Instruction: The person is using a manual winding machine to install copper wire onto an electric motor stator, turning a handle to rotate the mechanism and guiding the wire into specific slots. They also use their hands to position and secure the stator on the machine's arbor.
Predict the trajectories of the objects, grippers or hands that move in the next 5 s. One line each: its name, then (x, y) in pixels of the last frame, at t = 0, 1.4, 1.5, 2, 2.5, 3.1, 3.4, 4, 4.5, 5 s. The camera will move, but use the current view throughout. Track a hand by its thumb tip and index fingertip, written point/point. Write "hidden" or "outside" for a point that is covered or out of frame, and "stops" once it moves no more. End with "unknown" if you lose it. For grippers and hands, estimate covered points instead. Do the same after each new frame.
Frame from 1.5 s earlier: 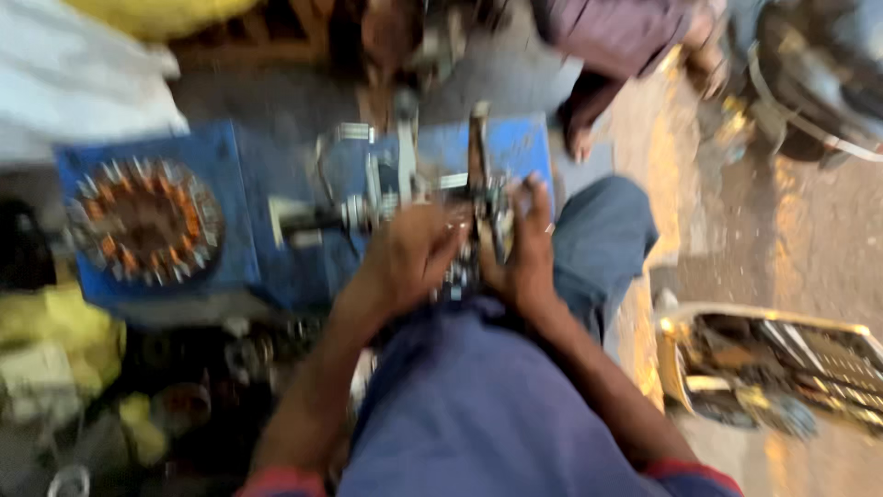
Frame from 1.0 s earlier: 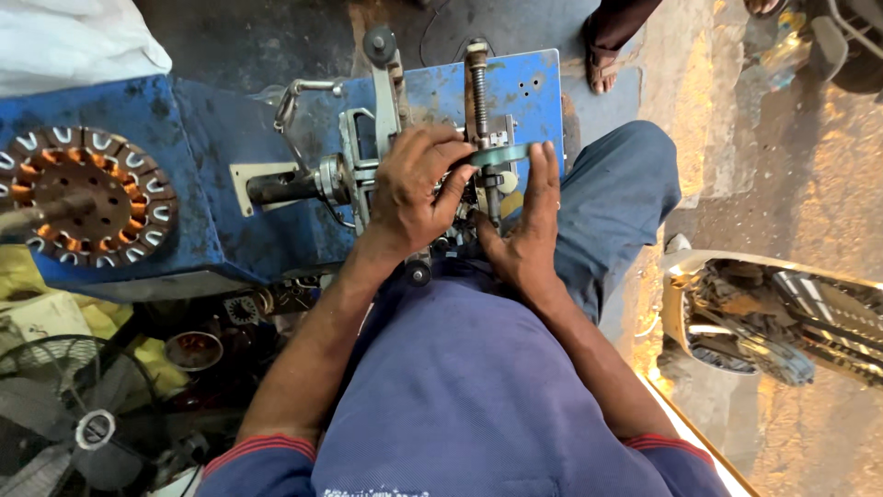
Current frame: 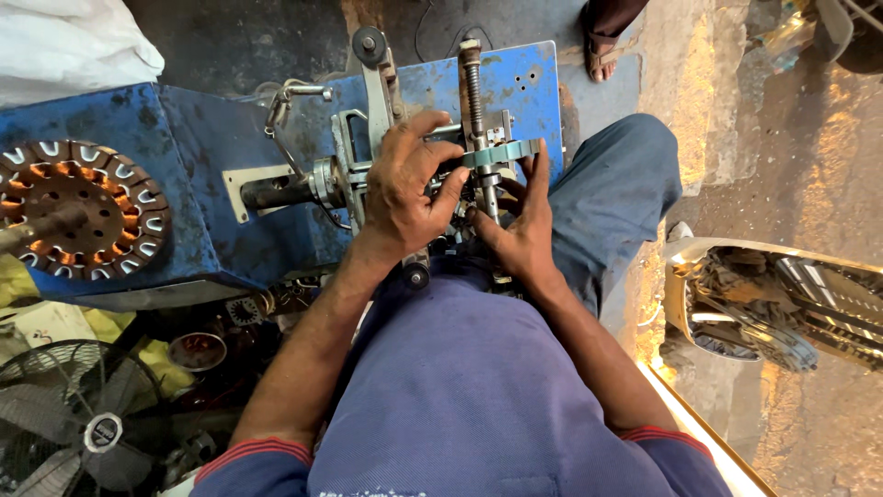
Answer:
left hand: (466, 173)/(455, 150) (465, 170)/(454, 150) (466, 170)/(454, 149) (466, 174)/(455, 145) (470, 194)/(486, 150) (486, 201)/(491, 151) (483, 174)/(469, 130) (475, 170)/(466, 149) (480, 174)/(466, 140) (466, 167)/(465, 144)
right hand: (474, 215)/(546, 140) (472, 210)/(505, 147) (476, 212)/(539, 137) (475, 212)/(543, 132) (472, 213)/(541, 136) (487, 203)/(518, 138) (483, 206)/(555, 133) (486, 207)/(553, 136) (489, 206)/(541, 137) (485, 208)/(552, 126)

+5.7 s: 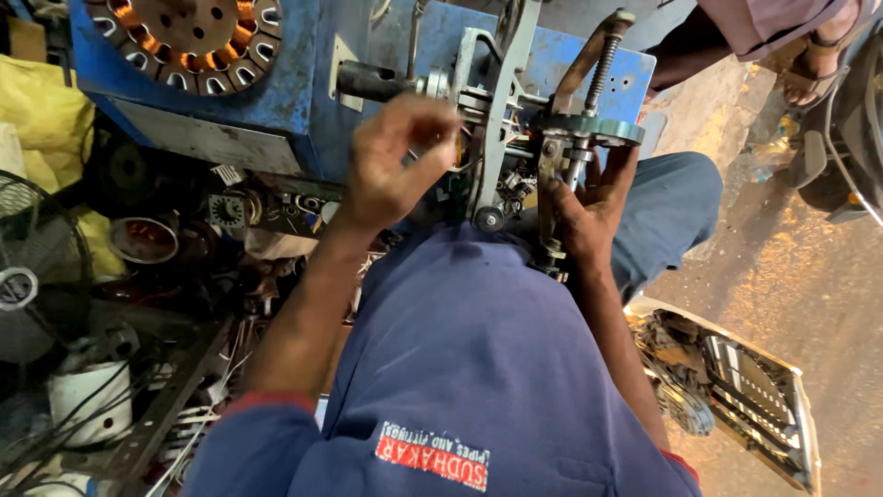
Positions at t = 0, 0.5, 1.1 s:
green slotted stator core: (589, 128) (574, 117) (575, 127)
left hand: (448, 153)/(451, 127) (425, 236)/(415, 221) (382, 267)/(379, 260)
right hand: (553, 187)/(631, 128) (556, 182)/(567, 110) (561, 179)/(631, 129)

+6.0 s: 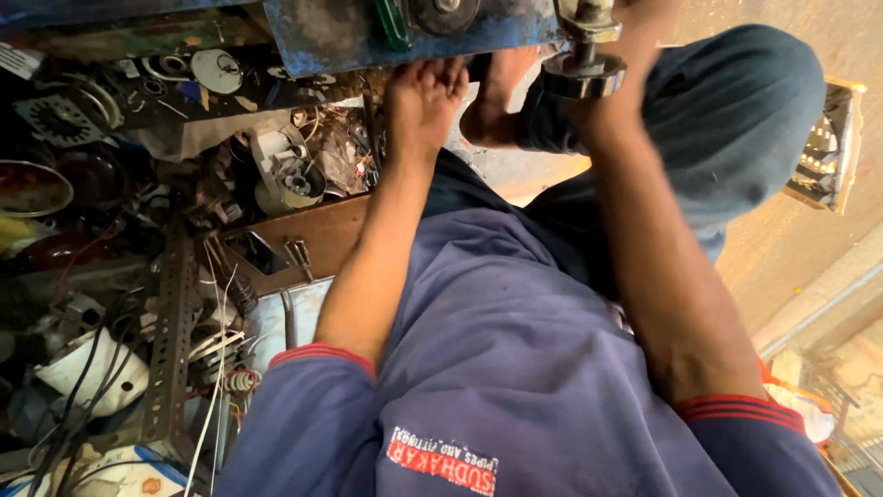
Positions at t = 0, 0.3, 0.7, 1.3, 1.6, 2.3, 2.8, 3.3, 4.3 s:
left hand: (416, 54)/(428, 56) (406, 108)/(423, 103) (397, 119)/(414, 115) (396, 123)/(410, 118) (393, 124)/(405, 118) (396, 123)/(404, 116) (419, 110)/(424, 99) (447, 119)/(421, 76) (447, 126)/(431, 90)
right hand: outside (450, 6)/outside outside outside outside outside (538, 4)/outside (475, 66)/(468, 66) (465, 70)/(464, 66)

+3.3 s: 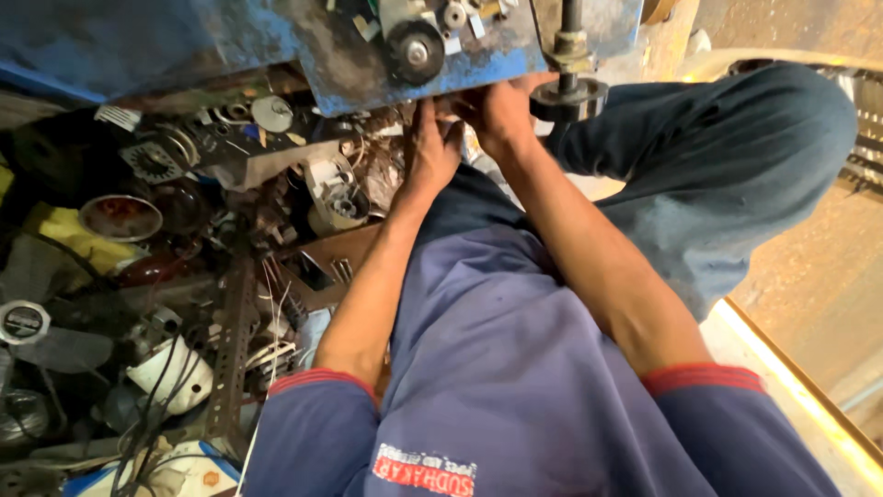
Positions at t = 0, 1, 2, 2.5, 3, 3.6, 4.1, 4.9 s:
small brown abrasive strip: hidden hidden (617, 102) outside outside hidden hidden hidden
left hand: (457, 126)/(429, 86) (458, 133)/(440, 99) (432, 199)/(432, 166) outside outside outside outside outside
right hand: (480, 74)/(473, 74) (474, 78)/(474, 74) (627, 125)/(623, 117) (584, 24)/outside outside outside outside outside

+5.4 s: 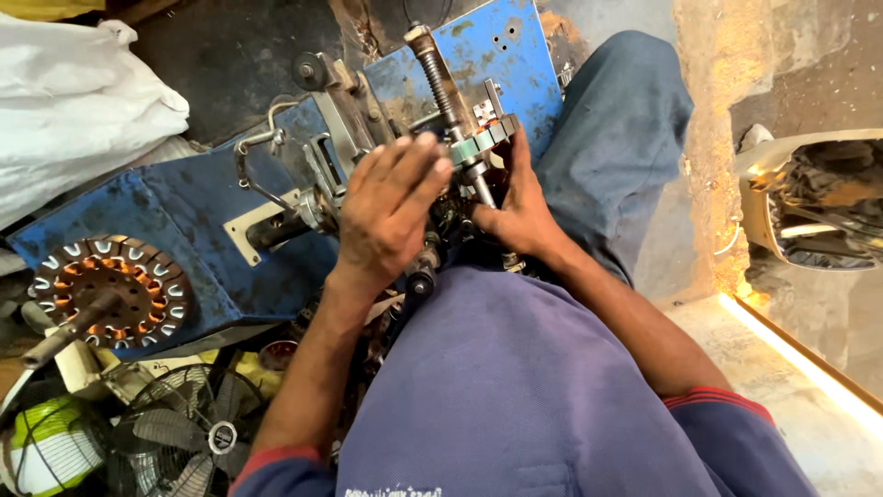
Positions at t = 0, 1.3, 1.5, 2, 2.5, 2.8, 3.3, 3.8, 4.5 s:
green slotted stator core: (480, 142) (477, 161) (447, 146) (408, 133) (483, 118) (488, 120) (478, 132) (475, 135) (464, 135)
left hand: (437, 180)/(457, 147) (459, 189)/(490, 141) (420, 197)/(444, 155) (401, 173)/(406, 141) (466, 179)/(483, 138) (447, 179)/(469, 142) (434, 191)/(456, 157) (429, 192)/(451, 154) (438, 195)/(441, 148)
right hand: (480, 209)/(512, 114) (468, 213)/(508, 118) (465, 204)/(503, 104) (453, 212)/(483, 105) (487, 185)/(529, 84) (482, 189)/(523, 84) (480, 196)/(519, 93) (477, 198)/(518, 101) (473, 197)/(505, 102)

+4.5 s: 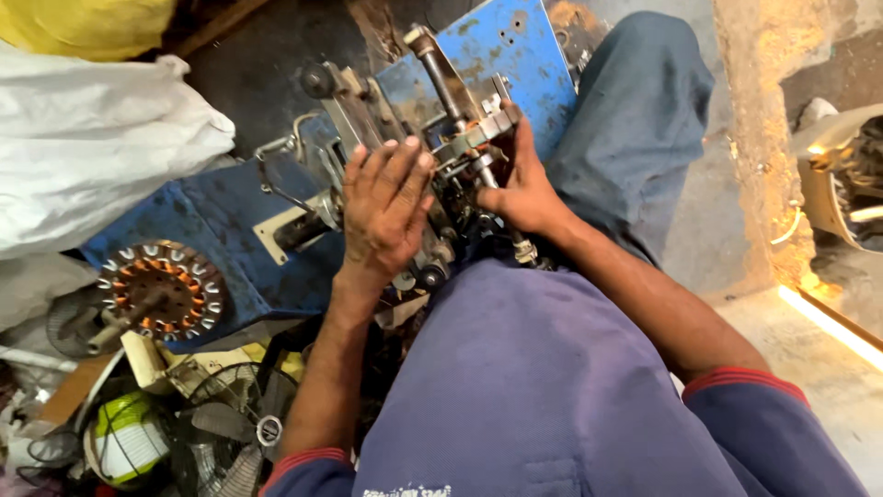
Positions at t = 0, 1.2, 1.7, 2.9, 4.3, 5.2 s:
green slotted stator core: (476, 135) (503, 122) (502, 116) (488, 120) (491, 146) (467, 122)
left hand: (439, 191)/(435, 145) (469, 155)/(486, 110) (466, 158)/(485, 115) (446, 174)/(460, 135) (455, 201)/(475, 162) (420, 188)/(418, 151)

